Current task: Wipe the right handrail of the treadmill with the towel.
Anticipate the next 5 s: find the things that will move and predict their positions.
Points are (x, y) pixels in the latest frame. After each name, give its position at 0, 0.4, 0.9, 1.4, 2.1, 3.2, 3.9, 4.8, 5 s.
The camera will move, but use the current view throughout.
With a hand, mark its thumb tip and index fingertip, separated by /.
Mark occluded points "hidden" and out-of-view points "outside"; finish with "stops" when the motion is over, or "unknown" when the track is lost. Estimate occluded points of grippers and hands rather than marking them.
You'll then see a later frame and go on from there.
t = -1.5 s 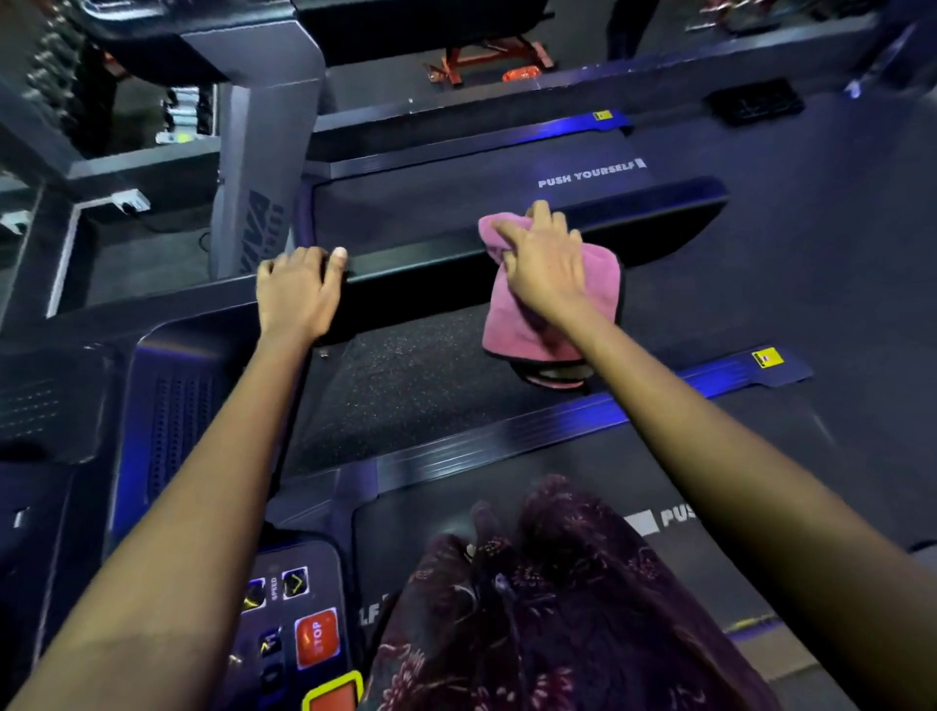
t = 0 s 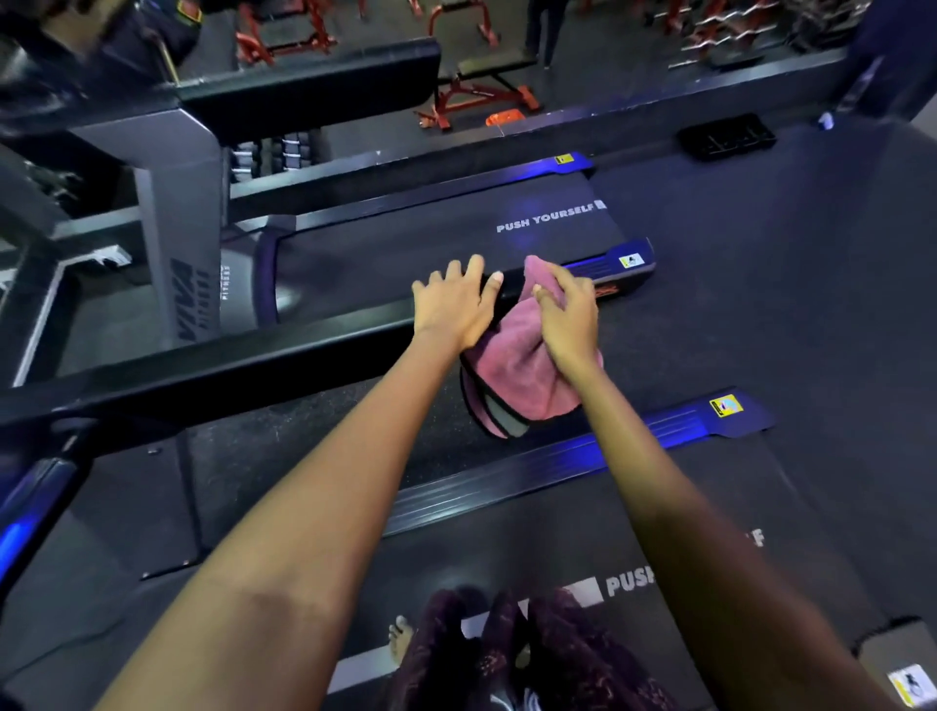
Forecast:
pink towel with black trim: (521, 356) (518, 353) (510, 385) (507, 378) (522, 367) (531, 379) (552, 323) (554, 306) (558, 327)
left hand: (494, 277)/(473, 270) (513, 277)/(485, 264) (508, 278)/(483, 277) (509, 276)/(484, 275) (515, 270)/(481, 258) (494, 269)/(480, 274) (494, 268)/(475, 249) stops
right hand: (538, 289)/(541, 261) (541, 301)/(537, 274) (529, 328)/(522, 309) (534, 317)/(528, 297) (536, 306)/(526, 283) (535, 309)/(523, 289) (542, 270)/(534, 251) (529, 262)/(512, 250) (525, 268)/(503, 263)

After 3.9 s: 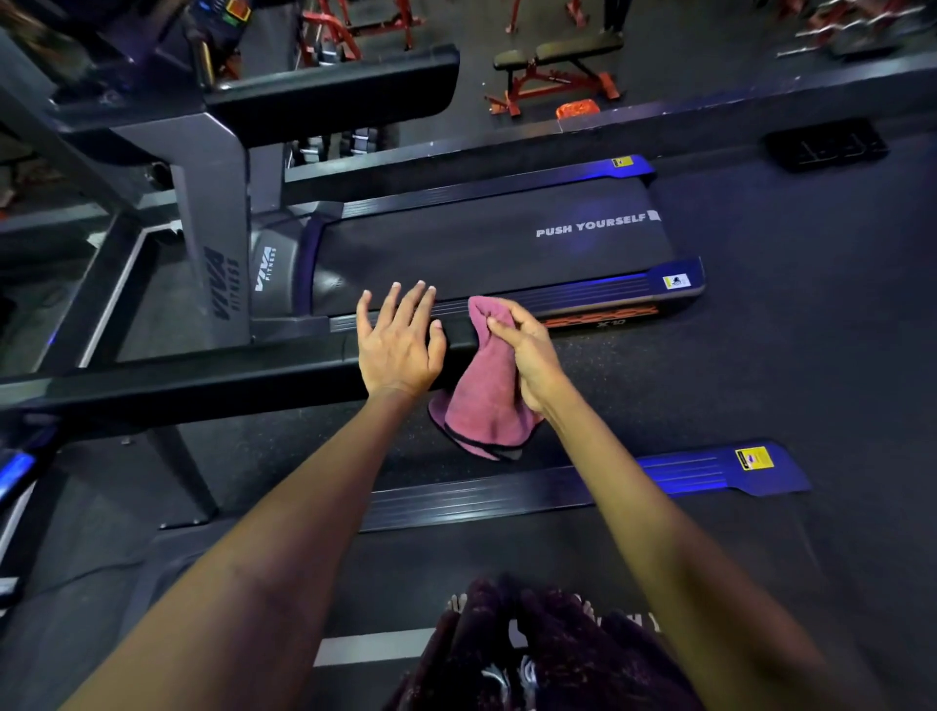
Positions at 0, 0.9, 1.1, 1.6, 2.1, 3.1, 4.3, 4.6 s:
pink towel with black trim: (489, 384) (499, 363) (505, 384) (529, 360) (510, 348) (504, 335) (495, 344) (479, 342)
left hand: (431, 320)/(422, 294) (431, 323)/(419, 297) (429, 323)/(415, 294) (436, 312)/(413, 291) (435, 309)/(401, 284) (374, 321)/(328, 337) (368, 331)/(323, 339) (363, 330)/(316, 349)
right hand: (487, 325)/(479, 305) (477, 314)/(460, 299) (475, 319)/(457, 309) (471, 310)/(450, 309) (454, 310)/(440, 303) (454, 316)/(436, 316) (441, 323)/(421, 324) (432, 324)/(411, 323)

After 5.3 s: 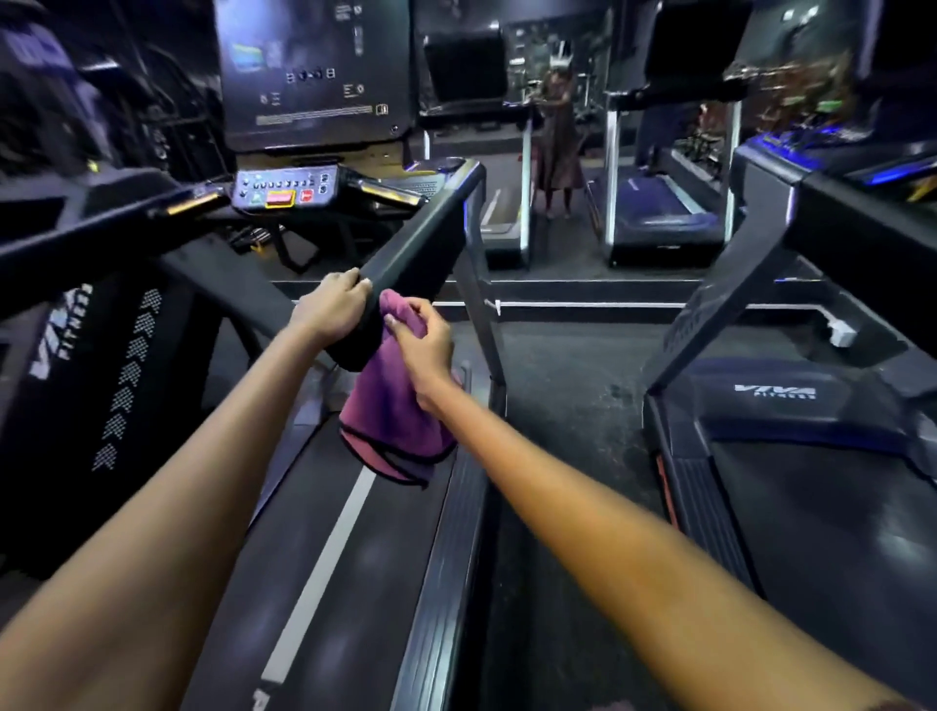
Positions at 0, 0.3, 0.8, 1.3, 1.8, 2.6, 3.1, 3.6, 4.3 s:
pink towel with black trim: (391, 399) (395, 391) (398, 385) (396, 389) (393, 379) (390, 385) (390, 401) (404, 376) (435, 324)
left hand: (363, 277)/(356, 268) (362, 284)/(359, 268) (368, 286)/(366, 273) (373, 279)/(371, 273) (373, 270)/(376, 268) (376, 272)/(379, 280) (384, 263)/(381, 266) (394, 240)/(381, 236) (401, 287)/(368, 255)
right hand: (386, 325)/(392, 313) (393, 307)/(399, 299) (392, 308)/(396, 299) (382, 313)/(388, 303) (385, 315)/(389, 302) (397, 310)/(413, 288) (400, 326)/(413, 302) (399, 308)/(409, 275) (423, 266)/(427, 239)

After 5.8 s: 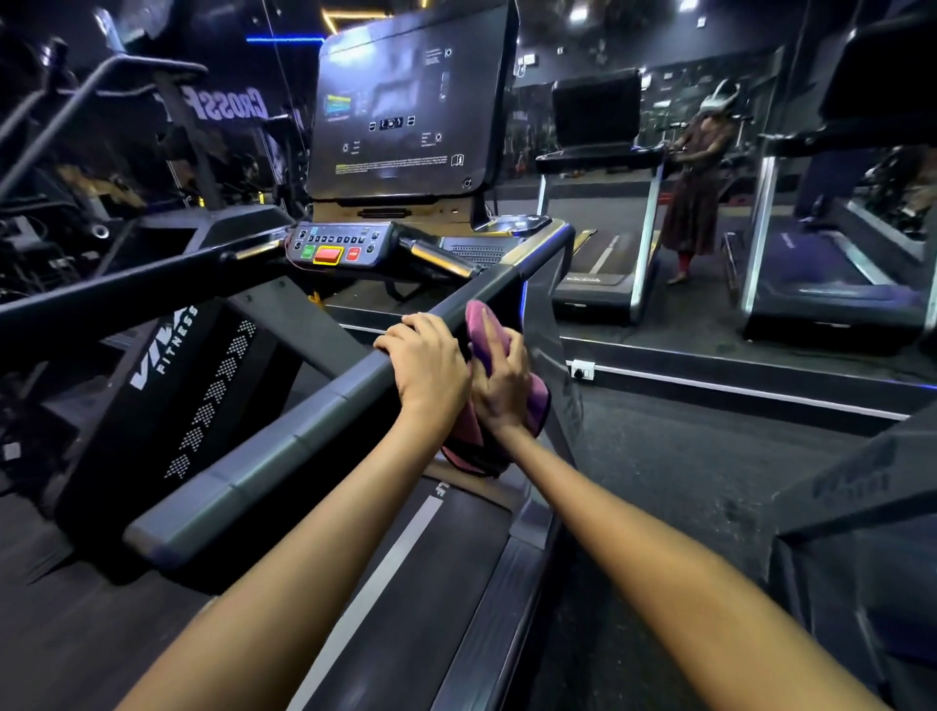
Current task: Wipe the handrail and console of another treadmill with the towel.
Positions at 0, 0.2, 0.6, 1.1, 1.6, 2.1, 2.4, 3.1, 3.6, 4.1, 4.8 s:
pink towel with black trim: (486, 396) (487, 394) (495, 386) (566, 455) (706, 620) outside hidden hidden hidden hidden hidden
left hand: (447, 340)/(413, 319) (453, 345)/(421, 332) (456, 344)/(418, 331) (568, 385)/(542, 375) (761, 513)/(755, 507) outside unknown
right hand: (477, 351)/(490, 313) (490, 329)/(502, 299) (485, 327)/(499, 296) (541, 402)/(581, 342) (725, 548)/(747, 551) outside unknown

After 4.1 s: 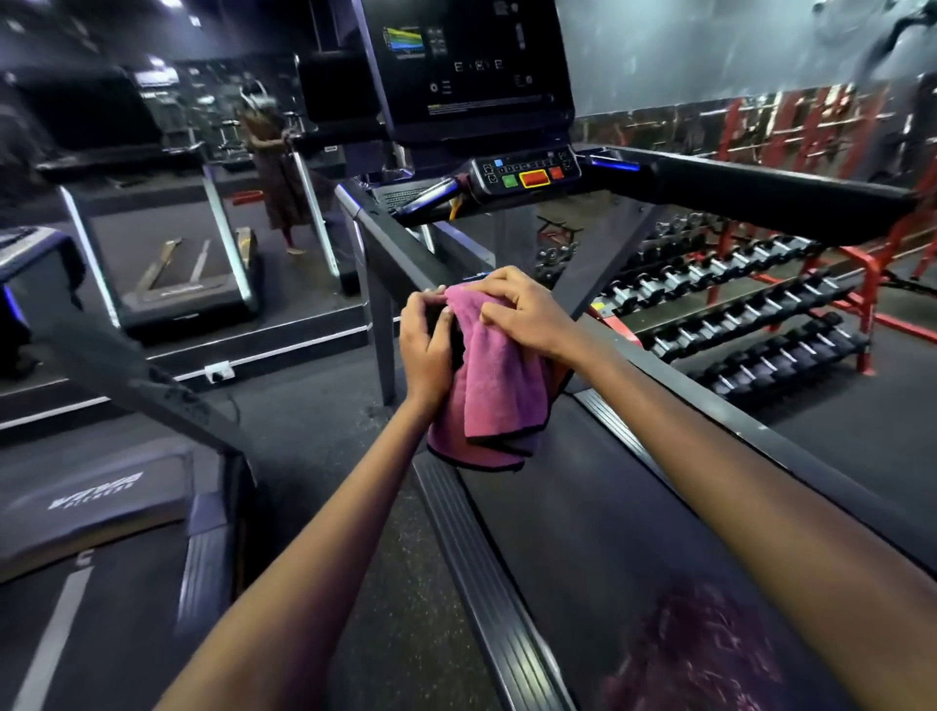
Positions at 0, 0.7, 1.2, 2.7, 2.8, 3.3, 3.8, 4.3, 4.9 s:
pink towel with black trim: (493, 381) (520, 355) (514, 343) (516, 295) (522, 295) (518, 294) (515, 292) (509, 293) (505, 290)
left hand: (448, 312)/(451, 307) (445, 330)/(451, 329) (444, 325)/(452, 325) (423, 299)/(426, 330) (420, 303)/(420, 331) (426, 301)/(419, 321) (432, 287)/(426, 311) (430, 289)/(423, 316) (425, 262)/(429, 304)
right hand: (479, 310)/(461, 291) (495, 310)/(466, 304) (476, 297)/(458, 293) (465, 274)/(444, 284) (474, 279)/(452, 296) (476, 291)/(449, 296) (472, 279)/(448, 292) (475, 284)/(452, 287) (466, 265)/(439, 263)

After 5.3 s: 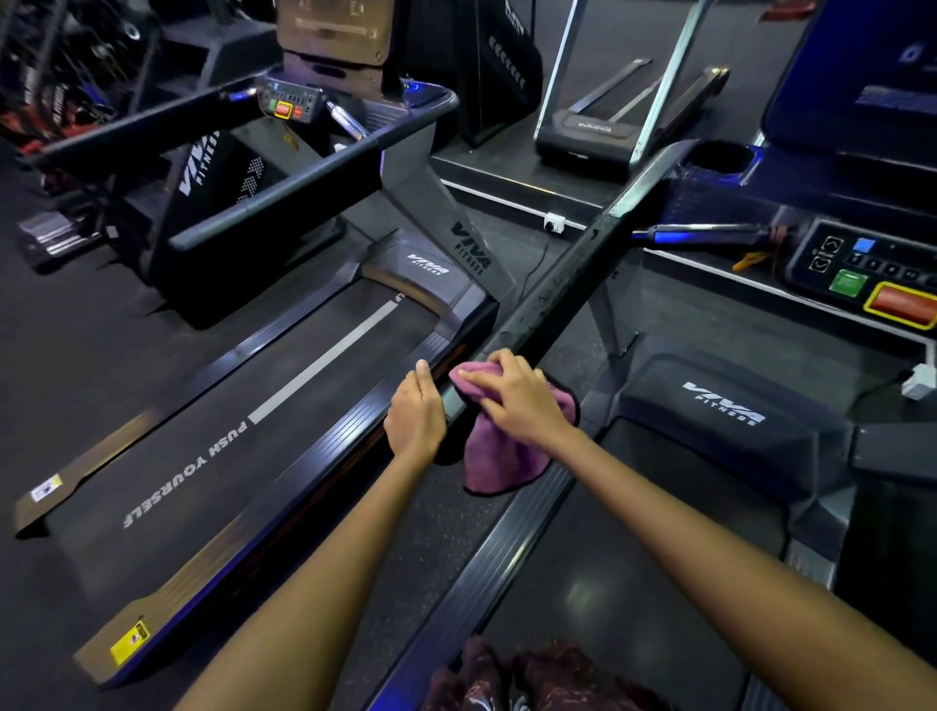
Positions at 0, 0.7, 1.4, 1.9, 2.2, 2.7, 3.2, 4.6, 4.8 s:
pink towel with black trim: (508, 435) (541, 391) (531, 393) (487, 438) (472, 458) (434, 504) (436, 507) (494, 443) (481, 467)
left hand: (421, 364)/(433, 384) (468, 374)/(454, 373) (469, 390)/(473, 362) (463, 390)/(465, 375) (455, 372)/(463, 381) (463, 376)/(474, 363) (465, 378)/(475, 361) (478, 365)/(471, 364) (492, 369)/(480, 351)
right hand: (480, 396)/(468, 372) (510, 340)/(499, 331) (502, 346)/(497, 335) (484, 396)/(505, 368) (474, 410)/(495, 381) (448, 451)/(471, 419) (452, 455)/(473, 436) (501, 394)/(515, 377) (502, 407)/(517, 390)

